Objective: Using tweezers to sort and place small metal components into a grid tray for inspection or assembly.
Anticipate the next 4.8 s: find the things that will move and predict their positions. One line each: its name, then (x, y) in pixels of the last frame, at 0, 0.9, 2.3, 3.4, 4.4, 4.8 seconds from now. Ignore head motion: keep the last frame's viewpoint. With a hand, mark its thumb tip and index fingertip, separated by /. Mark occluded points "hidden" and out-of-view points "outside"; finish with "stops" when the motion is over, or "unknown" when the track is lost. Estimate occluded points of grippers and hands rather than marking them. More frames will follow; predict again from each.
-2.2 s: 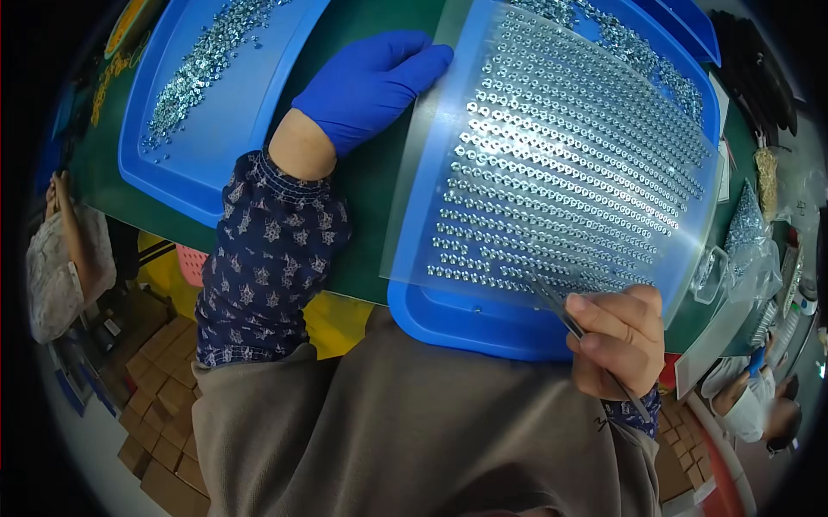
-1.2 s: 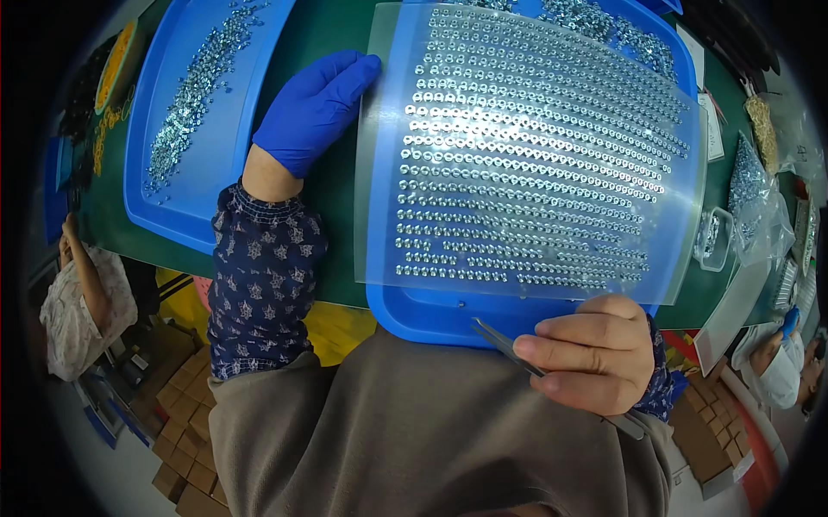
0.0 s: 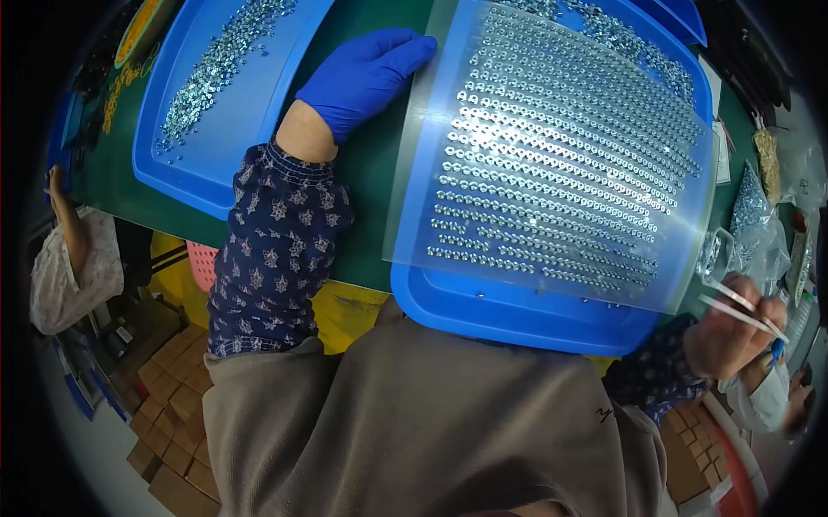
metal tweezers: (743, 311) (738, 200) (729, 201) (729, 203) (727, 211) (671, 319)
translucent grid tray with rows of metal pieces: (556, 158) (543, 159) (539, 162) (543, 166) (531, 165) (540, 165)
left hand: (428, 48)/(430, 45) (390, 36)/(396, 25) (388, 24)/(396, 37) (389, 29)/(396, 40) (374, 32)/(385, 45) (381, 32)/(389, 42)
right hand: (744, 331)/(759, 306) (748, 214)/(744, 187) (744, 215)/(736, 188) (744, 220)/(737, 191) (740, 226)/(737, 201) (653, 301)/(663, 310)

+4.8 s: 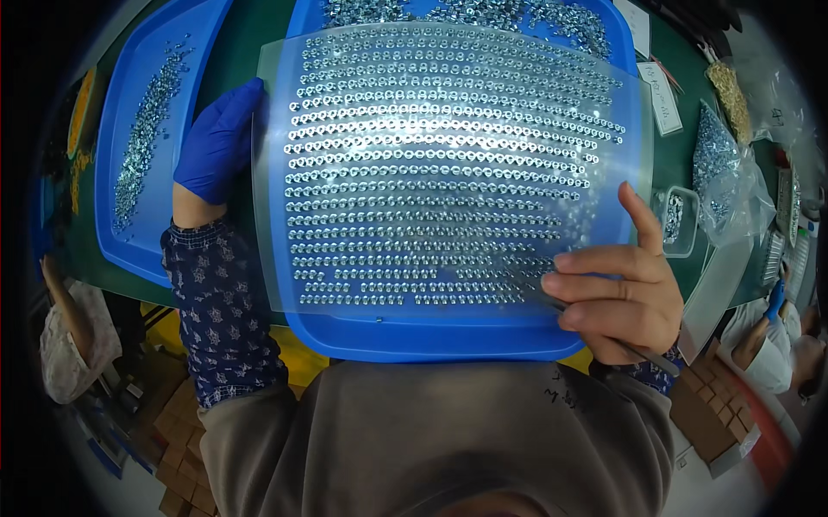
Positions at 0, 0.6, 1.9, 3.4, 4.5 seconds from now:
metal tweezers: (598, 326) (609, 322) (711, 219) (680, 184) (671, 170)
translucent grid tray with rows of metal pieces: (446, 164) (449, 162) (442, 169) (426, 158) (414, 155)
right hand: (571, 306)/(585, 315) (592, 305)/(600, 318) (719, 235)/(726, 212) (683, 192)/(685, 165) (670, 174)/(675, 153)

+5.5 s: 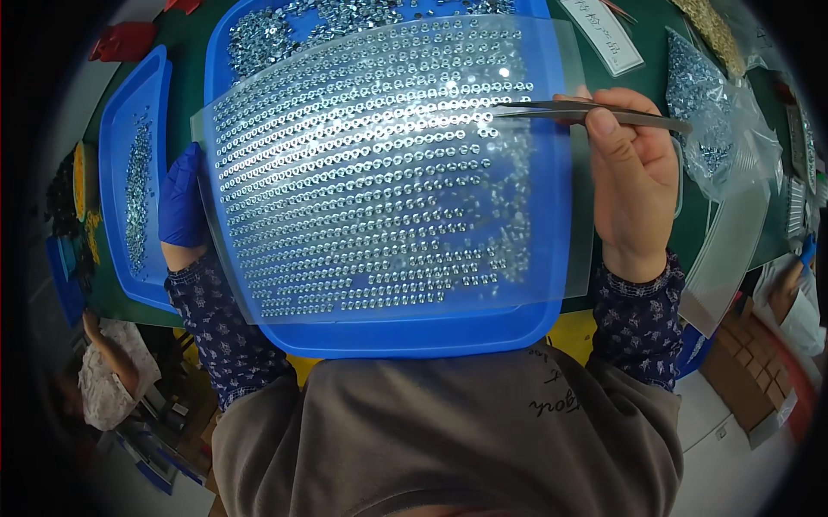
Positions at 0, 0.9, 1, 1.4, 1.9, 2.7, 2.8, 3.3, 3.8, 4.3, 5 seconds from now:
metal tweezers: (594, 115) (594, 264) (593, 261) (718, 234) (730, 203) (623, 118) (623, 119) (622, 116) (618, 138) (610, 155) (610, 153)
right hand: (600, 121)/(596, 88) (561, 269)/(564, 260) (563, 269)/(564, 261) (692, 223)/(705, 217) (701, 196)/(725, 178) (623, 130)/(628, 99) (615, 136)/(626, 104) (612, 129)/(625, 96) (605, 150)/(623, 125) (597, 168)/(613, 143) (595, 171)/(612, 135)

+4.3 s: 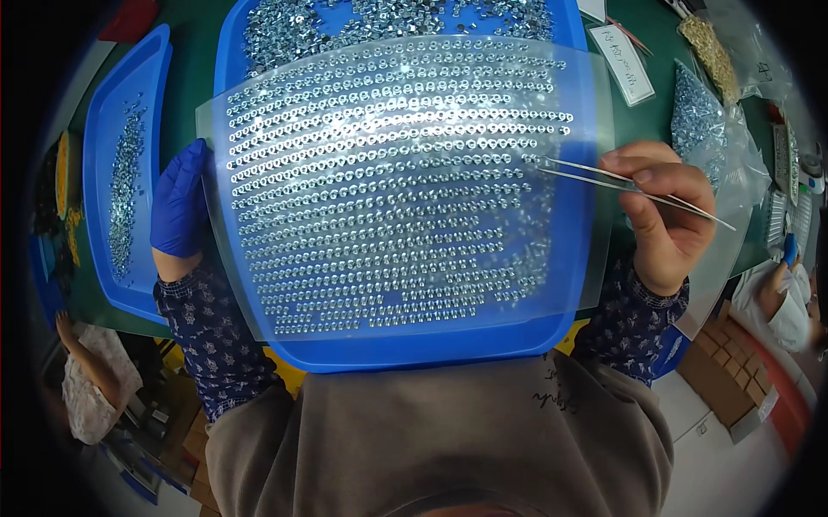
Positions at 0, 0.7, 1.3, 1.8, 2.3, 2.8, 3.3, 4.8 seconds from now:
metal tweezers: (639, 190) (639, 188) (628, 201) (625, 207) (549, 270) (549, 267) (534, 443) (525, 378)
left hand: (194, 152)/(210, 143) (194, 149)/(209, 142) (195, 156)/(209, 147) (197, 154)/(211, 144) (202, 151)/(217, 139) (93, 318)/(119, 300) (382, 407)/(438, 398) (139, 160)/(154, 162)
right hand: (627, 199)/(643, 179) (625, 203)/(643, 172) (612, 211)/(629, 187) (614, 221)/(630, 195) (528, 279)/(542, 264) (531, 277)/(537, 270) (542, 436)/(544, 443) (511, 366)/(523, 376)

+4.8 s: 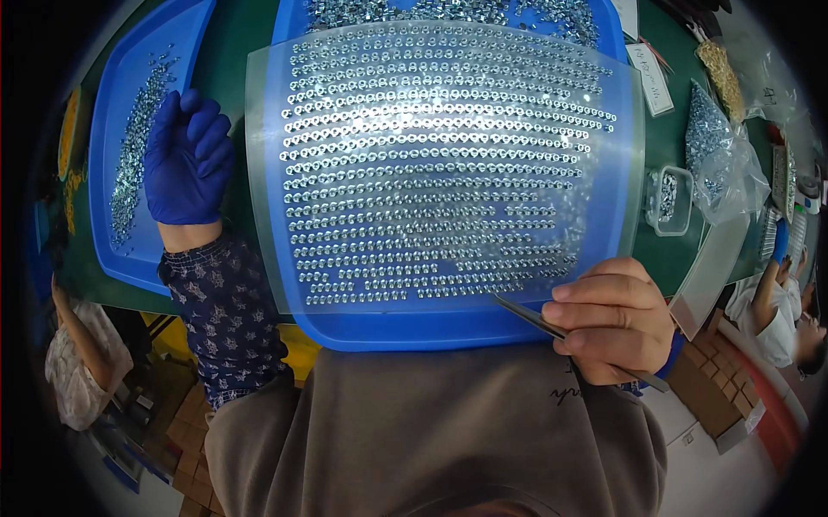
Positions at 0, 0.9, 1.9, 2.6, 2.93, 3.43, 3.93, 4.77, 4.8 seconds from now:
metal tweezers: (581, 343) (584, 317) (583, 320) (578, 309) (569, 316) (547, 332) (533, 340) stops
left hand: (170, 102)/(189, 104) (181, 101)/(202, 100) (183, 100)/(208, 95) (190, 96)/(220, 95) (194, 98)/(226, 95) (203, 93)/(238, 90) (251, 89)/(266, 74) (256, 98)/(254, 60) (257, 100)/(256, 62)
right hand: (565, 333)/(581, 339) (564, 309)/(584, 313) (553, 317)/(584, 313) (551, 313)/(574, 304) (546, 316)/(573, 308) (519, 330)/(532, 322) (505, 346)/(518, 333) (516, 344)/(529, 336) (516, 343)/(529, 336)

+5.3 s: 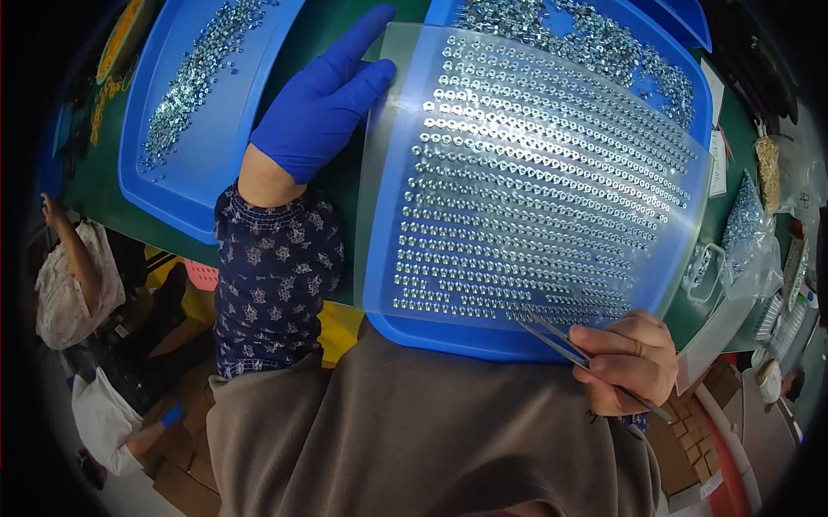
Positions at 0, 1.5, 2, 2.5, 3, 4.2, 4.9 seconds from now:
metal tweezers: (595, 368) (645, 350) (737, 252) (727, 241) (723, 235) (756, 256) (505, 336)
left hand: (386, 64)/(388, 19) (387, 68)/(395, 22) (390, 68)/(397, 21) (396, 72)/(399, 24) (393, 69)/(399, 19) (407, 71)/(411, 29) (408, 68)/(407, 28)
right hand: (578, 368)/(601, 366) (634, 361)/(657, 347) (740, 263)/(744, 241) (735, 256)/(735, 232) (738, 257)/(735, 227) (760, 271)/(763, 252) (512, 339)/(514, 332)

